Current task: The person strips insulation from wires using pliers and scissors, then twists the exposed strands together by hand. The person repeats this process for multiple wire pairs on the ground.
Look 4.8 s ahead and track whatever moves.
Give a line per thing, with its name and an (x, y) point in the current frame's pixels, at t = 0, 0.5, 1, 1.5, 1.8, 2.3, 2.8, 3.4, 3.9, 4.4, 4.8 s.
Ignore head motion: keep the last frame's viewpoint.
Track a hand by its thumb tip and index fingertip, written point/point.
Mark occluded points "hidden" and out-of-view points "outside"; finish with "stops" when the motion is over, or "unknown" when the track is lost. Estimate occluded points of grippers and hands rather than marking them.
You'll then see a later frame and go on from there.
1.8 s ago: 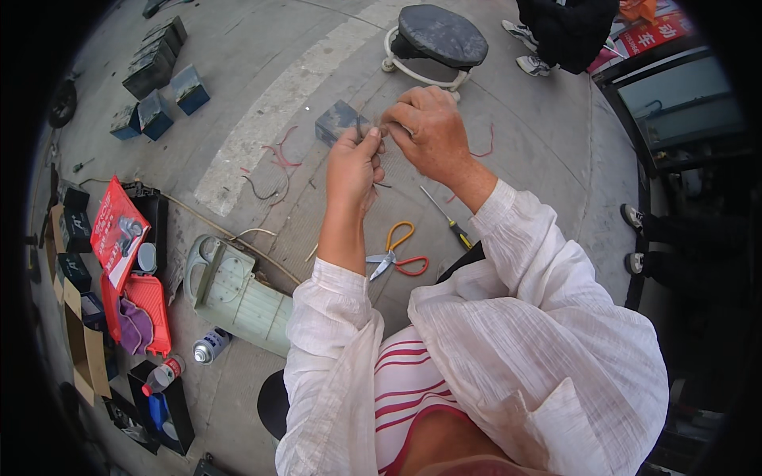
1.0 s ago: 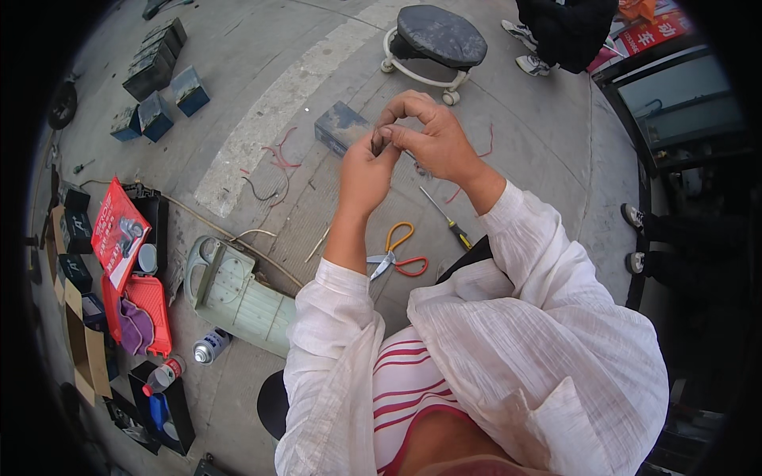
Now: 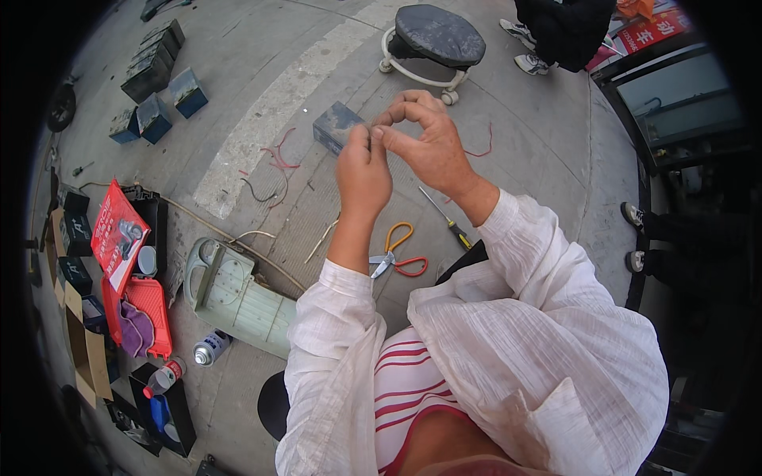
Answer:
short black wire: (369, 137) (370, 138) (338, 139) (353, 135) (369, 138) (367, 138) (371, 142) (350, 134) (358, 138) (370, 138) (355, 153)
thin copper strands: hidden (378, 125) (376, 134) (376, 126) (377, 126) (377, 124) (407, 98) (372, 123) (373, 122) (377, 124) (453, 65)
left hand: (378, 130)/(378, 137) (377, 134)/(376, 139) (354, 124)/(363, 130) (372, 128)/(380, 133) (382, 130)/(381, 132) (377, 129)/(378, 134) (375, 136)/(377, 146) (364, 125)/(372, 129) (372, 128)/(374, 132) (379, 132)/(374, 143) (362, 146)/(359, 154)
right hand: (381, 136)/(383, 124) (391, 123)/(394, 113) (391, 126)/(393, 118) (385, 125)/(389, 115) (383, 124)/(386, 116) (386, 125)/(389, 120) (436, 75)/(439, 77) (382, 126)/(384, 119) (379, 120)/(383, 109) (379, 126)/(381, 119) (455, 63)/(454, 63)

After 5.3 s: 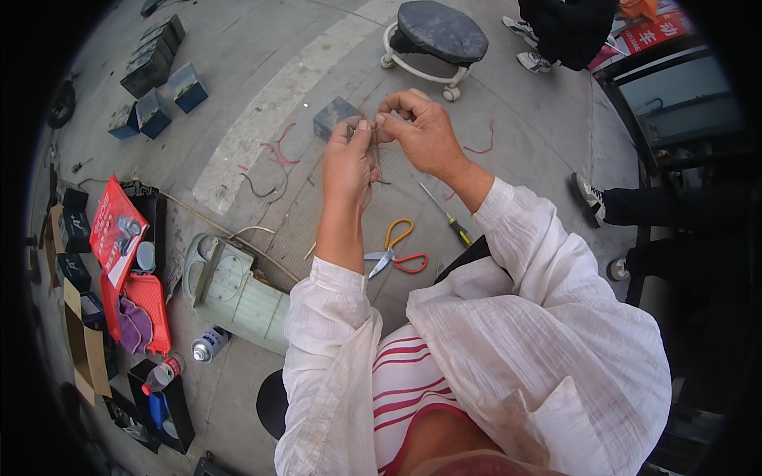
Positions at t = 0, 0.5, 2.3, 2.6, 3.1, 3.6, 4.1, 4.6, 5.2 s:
short black wire: (349, 131) (354, 131) (381, 135) (349, 124) (351, 115) (388, 125) (387, 133) (378, 145) (356, 164)
thin copper strands: (377, 140) (372, 130) (411, 123) (395, 105) (380, 129) hidden hidden hidden hidden
left hand: (364, 120)/(372, 122) (373, 125)/(378, 129) (405, 135)/(411, 139) (371, 114)/(385, 116) (358, 106)/(370, 103) (390, 125)/(387, 123) (391, 135)/(388, 132) (367, 158)/(367, 153) (367, 168)/(369, 180)
right hand: (381, 120)/(384, 115) (376, 127)/(365, 115) (426, 93)/(419, 99) (420, 102)/(417, 105) (392, 130)/(394, 133) (402, 128)/(397, 117) (403, 125)/(403, 126) (383, 141)/(386, 154) (379, 170)/(389, 165)

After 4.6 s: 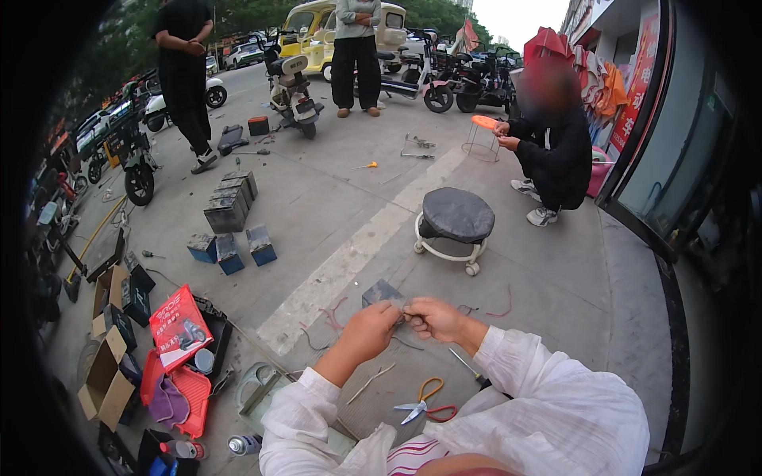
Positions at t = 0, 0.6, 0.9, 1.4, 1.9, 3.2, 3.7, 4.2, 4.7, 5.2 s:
short black wire: (401, 314) (386, 325) (394, 327) (398, 324) (395, 326) (383, 334) (391, 337) (392, 339) (393, 335) (389, 329)
left hand: (394, 322)/(393, 319) (393, 329)/(395, 337) (391, 331)/(388, 328) (394, 330)/(393, 330) (391, 331)/(389, 332) (394, 332)/(401, 344) (404, 336)/(411, 344) (408, 339)/(414, 349) (403, 339)/(401, 343) (400, 333)/(396, 336)
right hand: (405, 311)/(407, 320) (399, 328)/(407, 326) (397, 326)/(400, 337) (404, 318)/(406, 335) (401, 319)/(405, 334) (403, 317)/(395, 322) (402, 320)/(409, 326) (406, 323)/(411, 328) (413, 307)/(406, 310) (407, 301)/(397, 305)

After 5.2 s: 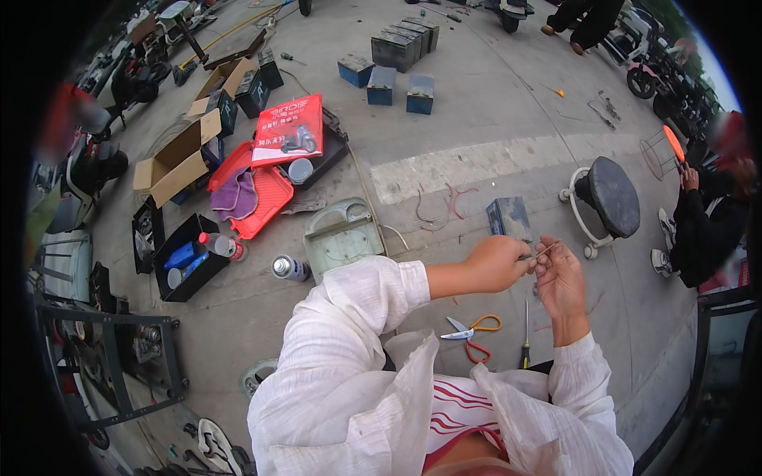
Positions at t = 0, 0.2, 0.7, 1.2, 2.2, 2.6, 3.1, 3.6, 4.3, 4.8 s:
short black wire: (525, 257) (514, 231) (374, 233) (417, 260) (475, 296) (544, 294) stops
bent red wire: (598, 302) (598, 302) (598, 302) (598, 302) (598, 302) (598, 302) (590, 314) (570, 281) stops
short red wire: (542, 328) (542, 328) (542, 328) (542, 328) (542, 328) (542, 328) (542, 328) (539, 331) (553, 302) (553, 302)
left hand: (529, 267)/(521, 266) (521, 236)/(513, 230) (339, 207)/(355, 209) (206, 277)/(217, 273) (472, 301)/(470, 298) (463, 306)/(460, 307) (457, 304)/(453, 305) (465, 307)/(461, 308) (461, 315)/(456, 314) (452, 323)/(449, 320)
right hand: (559, 244)/(546, 240) (547, 229)/(537, 223) (398, 274)/(394, 279) (216, 139)/(233, 142) (501, 307)/(492, 310) (558, 307)/(559, 303) (569, 311)/(571, 308) (545, 331)/(546, 324) (472, 306)/(474, 299) (468, 285)/(475, 281)

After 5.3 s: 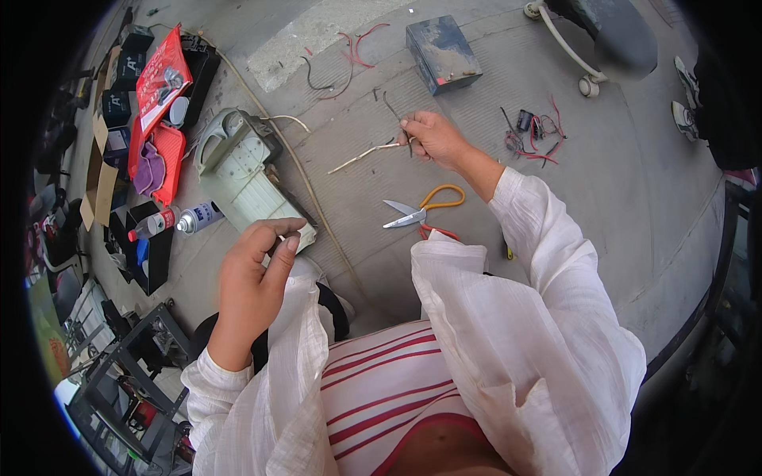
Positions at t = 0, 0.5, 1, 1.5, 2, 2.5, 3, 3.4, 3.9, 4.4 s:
scissors with yellow and red handles: (421, 214) (421, 214) (421, 214) (421, 214) (421, 214) (421, 214) (422, 213) (469, 184) (447, 55) (443, 52)
long black wire: (399, 120) (316, 182) outside (314, 3) (328, 147) (441, 123) (384, 60) (289, 12) outside outside
left hand: (295, 240)/(296, 222) (287, 158)/(313, 144) unknown
right hand: (403, 124)/(403, 128) (339, 185)/(322, 202) (464, 31)/(404, 59) (343, 136)/(348, 138) (549, 175)/(548, 173) (492, 231)/(510, 223) (436, 221)/(436, 207) (467, 198)/(486, 190) (389, 132)/(486, 109) (372, 119)/(478, 67)

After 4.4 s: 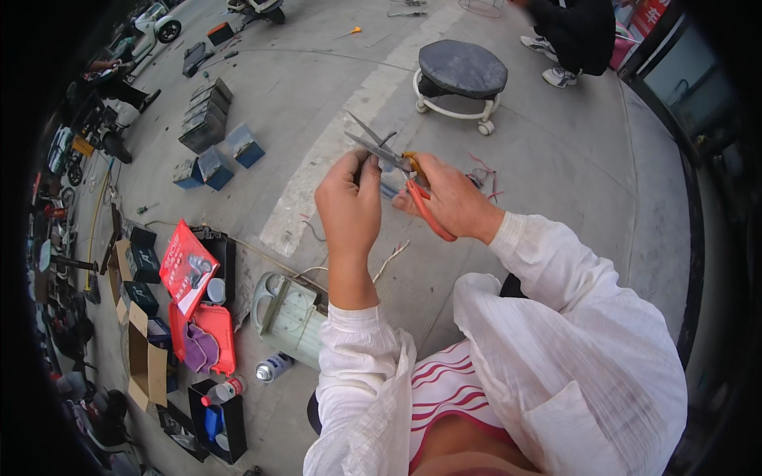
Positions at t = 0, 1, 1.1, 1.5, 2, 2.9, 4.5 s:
long black wire: (368, 158) (362, 161) (363, 163) (369, 163) (374, 171) (383, 147) (367, 169)
left hand: (373, 161)/(370, 159) (369, 162)/(367, 164) (370, 162)/(369, 161) (383, 165)/(372, 170) (401, 167)/(373, 186) (392, 152)/(392, 165) (350, 151)/(361, 146)
right hand: (393, 205)/(415, 166) (393, 201)/(422, 167) (393, 199)/(422, 163) (395, 199)/(423, 172) (401, 199)/(425, 191) (409, 182)/(421, 188) (412, 176)/(422, 197)

